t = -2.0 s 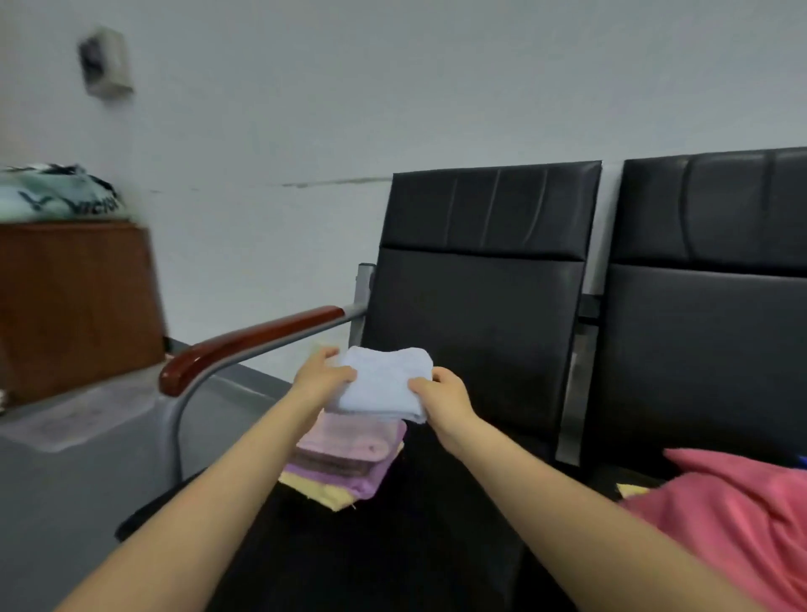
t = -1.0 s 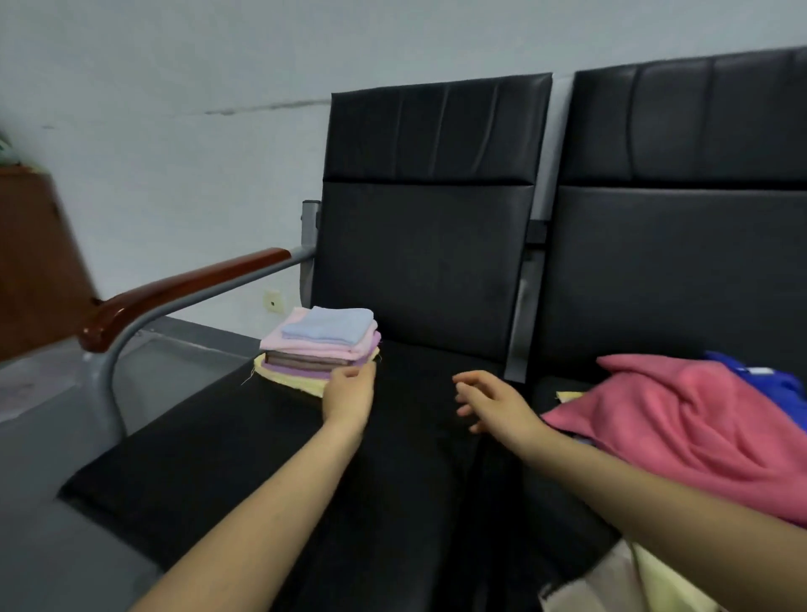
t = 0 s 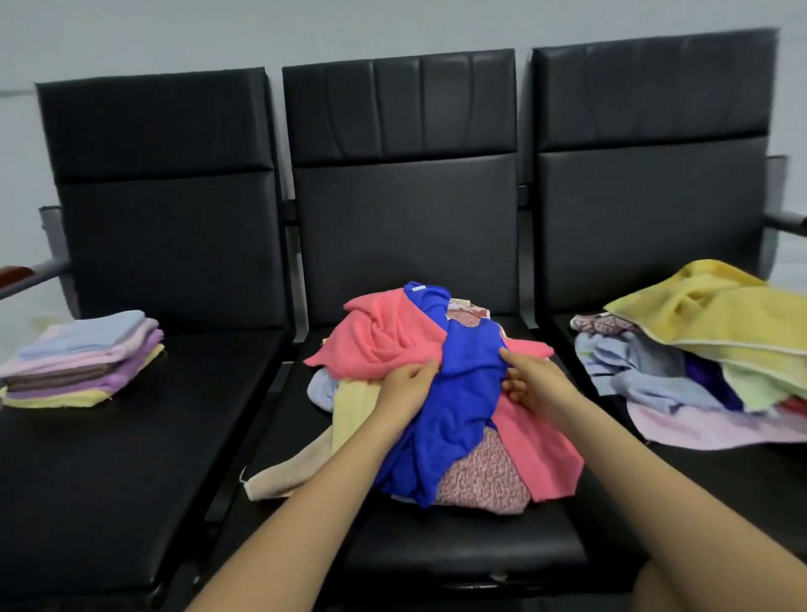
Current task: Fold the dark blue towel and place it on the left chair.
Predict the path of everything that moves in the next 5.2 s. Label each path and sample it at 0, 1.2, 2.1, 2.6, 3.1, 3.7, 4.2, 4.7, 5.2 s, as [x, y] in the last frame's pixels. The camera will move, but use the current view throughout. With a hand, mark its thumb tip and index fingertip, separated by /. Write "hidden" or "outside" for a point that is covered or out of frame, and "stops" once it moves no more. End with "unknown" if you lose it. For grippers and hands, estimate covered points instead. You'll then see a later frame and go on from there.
dark blue towel: [451, 410] [420, 423] [386, 390] [473, 444] [446, 434] [444, 446] [450, 436] [447, 423] [444, 413]
left hand: [434, 361]/[442, 383] [373, 373]/[381, 369] [236, 285]/[235, 298] [301, 295]/[319, 297] [334, 343]/[344, 348] [339, 334]/[334, 326] [374, 382]/[375, 391] [428, 522]/[420, 512] [435, 481]/[428, 462]
right hand: [496, 351]/[500, 361] [469, 393]/[488, 402] [509, 281]/[507, 297] [519, 246]/[526, 257] [484, 294]/[484, 297] [481, 365]/[478, 350] [452, 528]/[460, 509] [466, 494]/[469, 494] [460, 476]/[470, 480]

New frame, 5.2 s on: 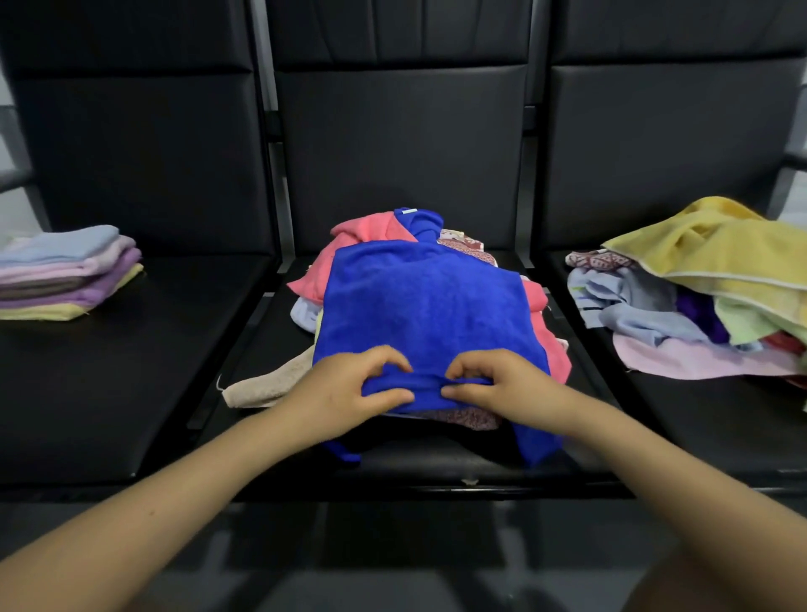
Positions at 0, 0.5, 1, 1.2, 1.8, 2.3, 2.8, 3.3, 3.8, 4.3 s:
dark blue towel: [426, 328] [425, 320] [431, 370] [434, 360] [435, 339] [434, 332] [435, 333] [432, 332] [434, 333] [385, 329]
left hand: [413, 392]/[407, 376] [312, 333]/[321, 340] [333, 375]/[337, 389] [315, 324]/[320, 344] [346, 273]/[338, 296] [342, 261]/[342, 274] [330, 332]/[326, 336] [323, 353]/[325, 345] [337, 320]/[334, 325] [301, 322]/[308, 328]
right hand: [438, 390]/[448, 393] [535, 334]/[530, 344] [527, 399]/[530, 410] [542, 319]/[538, 335] [527, 289]/[528, 310] [534, 287]/[535, 305] [535, 348]/[551, 356] [545, 348]/[559, 363] [517, 315]/[520, 323] [397, 250]/[404, 249]

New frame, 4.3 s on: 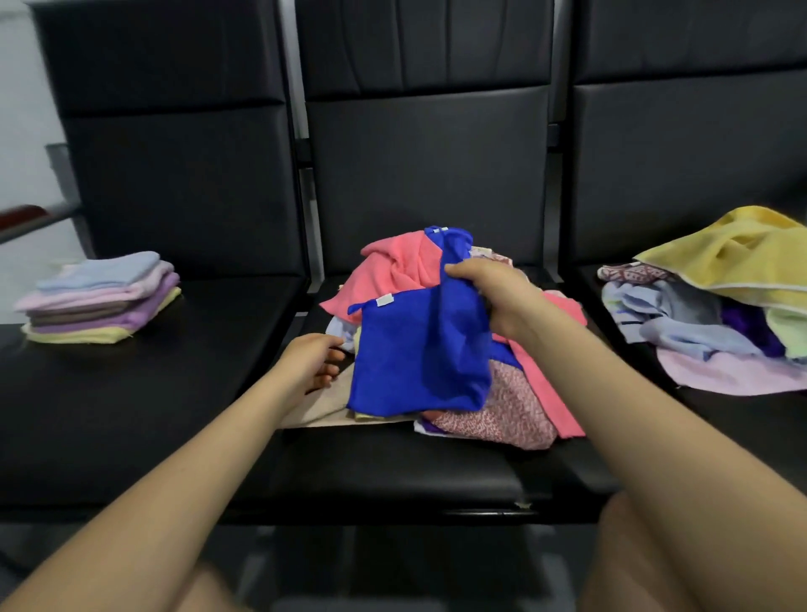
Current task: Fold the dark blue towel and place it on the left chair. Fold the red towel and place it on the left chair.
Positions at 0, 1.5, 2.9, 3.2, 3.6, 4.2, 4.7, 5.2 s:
dark blue towel: [426, 347] [408, 351] [412, 354] [403, 351] [313, 291] [150, 284] [108, 271] [101, 270]
left hand: [340, 342]/[346, 347] [365, 322]/[366, 342] [375, 338]/[373, 349] [388, 330]/[387, 332] [254, 291]/[300, 304] [98, 274]/[110, 255] [58, 280]/[46, 283] [296, 288]/[310, 315]
right hand: [438, 269]/[444, 267] [440, 312]/[455, 311] [448, 340]/[459, 347] [411, 323]/[409, 331] [305, 250]/[296, 245] [175, 256]/[153, 245] [146, 269]/[154, 278] [354, 311]/[343, 327]

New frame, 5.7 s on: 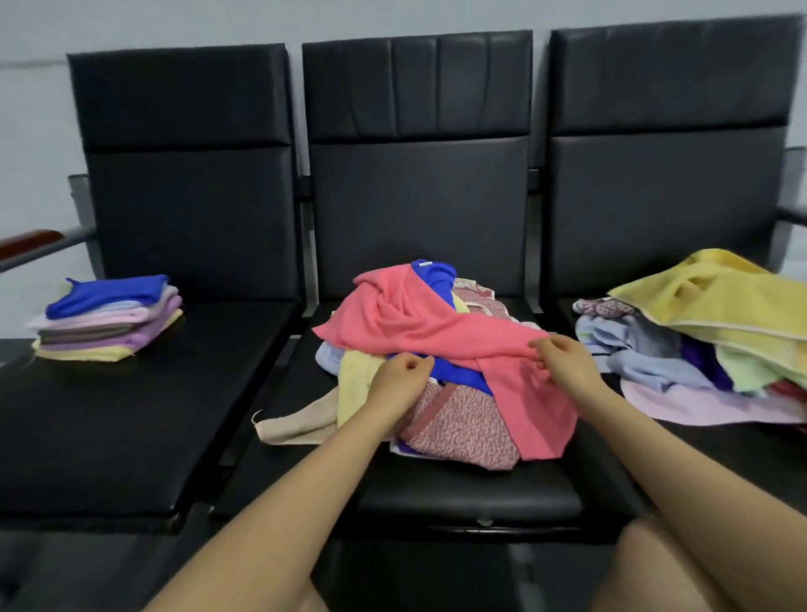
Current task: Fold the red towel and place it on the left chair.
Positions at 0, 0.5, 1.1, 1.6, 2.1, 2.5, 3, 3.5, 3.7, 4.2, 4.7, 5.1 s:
pinkish-red towel: [448, 337] [452, 345] [438, 356] [456, 371] [411, 359] [425, 355] [443, 377] [430, 391] [432, 400] [430, 405] [437, 427] [433, 432]
left hand: [431, 357]/[427, 380] [434, 335]/[426, 357] [408, 325]/[419, 322] [391, 306]/[400, 304] [328, 348]/[316, 338] [336, 403]/[332, 405] [295, 366]/[307, 370] [326, 371]/[316, 388] [321, 338]/[320, 351] [332, 340]/[334, 347] [369, 353]/[368, 374] [367, 362]/[358, 353]
right hand: [538, 346]/[529, 357] [500, 331]/[501, 344] [456, 335]/[473, 350] [505, 285]/[504, 298] [479, 345]/[485, 353] [528, 361]/[517, 359] [550, 350]/[547, 355] [508, 340]/[527, 346] [475, 301]/[484, 297] [451, 282]/[462, 298] [458, 340]/[479, 350] [448, 339]/[465, 354]

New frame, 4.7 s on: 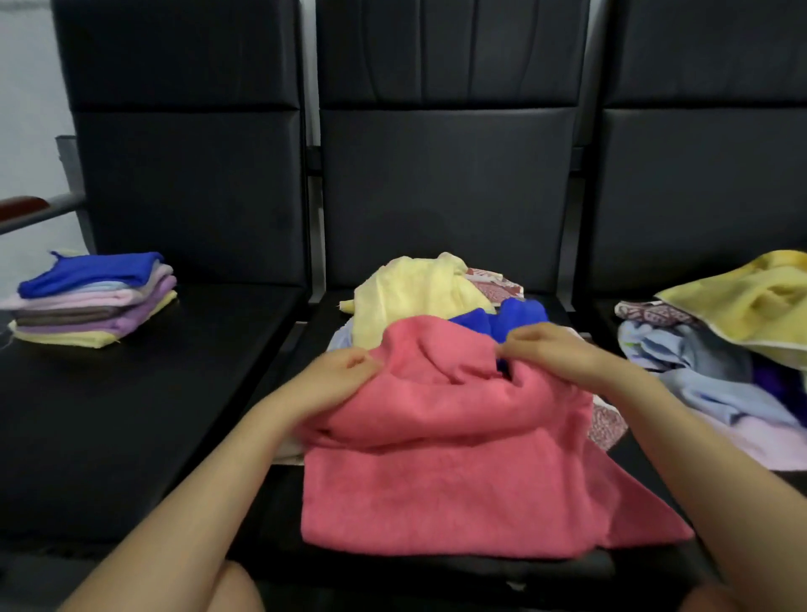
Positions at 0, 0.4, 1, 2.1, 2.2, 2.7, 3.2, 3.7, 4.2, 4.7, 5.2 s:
pinkish-red towel: [454, 442] [449, 445] [450, 404] [451, 398] [451, 402] [446, 380] [448, 382] [446, 377] [444, 377] [449, 380] [446, 388]
left hand: [381, 359]/[379, 384] [377, 368]/[367, 355] [335, 291]/[338, 299] [466, 549]/[451, 518] [457, 549]/[447, 521] [414, 398]/[404, 396] [431, 495]/[426, 452] [405, 447]/[413, 441] [387, 426]/[389, 429] [356, 352]/[358, 360] [354, 339]/[360, 347]
right hand: [488, 350]/[514, 364] [475, 347]/[494, 365] [523, 250]/[518, 253] [527, 535]/[525, 493] [534, 560]/[519, 503] [512, 397]/[507, 381] [480, 500]/[473, 463] [462, 448]/[468, 442] [505, 406]/[493, 400] [569, 367]/[559, 371] [530, 323]/[528, 330]

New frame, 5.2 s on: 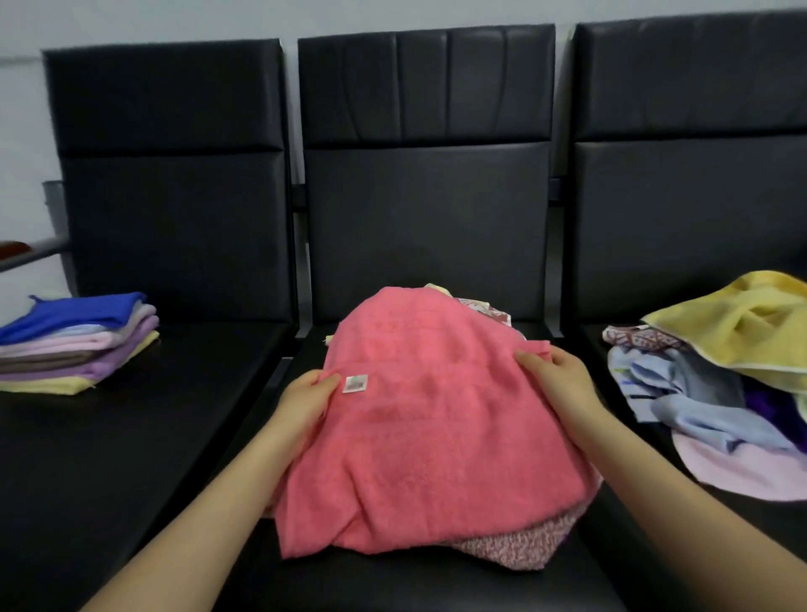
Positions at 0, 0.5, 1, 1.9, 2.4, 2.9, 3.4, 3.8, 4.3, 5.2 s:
pinkish-red towel: [435, 423] [435, 421] [439, 423] [440, 459] [441, 465] [439, 463] [442, 454] [441, 305] [420, 223] [419, 463]
left hand: [338, 375]/[344, 383] [330, 370]/[326, 390] [310, 360]/[325, 358] [342, 371]/[345, 387] [344, 380]/[341, 398] [336, 388]/[341, 394] [330, 371]/[338, 370] [220, 152]/[231, 145] outside [298, 334]/[300, 323]
right hand: [516, 352]/[514, 359] [521, 360]/[521, 376] [548, 344]/[541, 357] [534, 400]/[530, 406] [545, 403]/[557, 420] [542, 411]/[567, 427] [564, 376]/[557, 389] [693, 84]/[676, 92] outside [539, 338]/[530, 330]

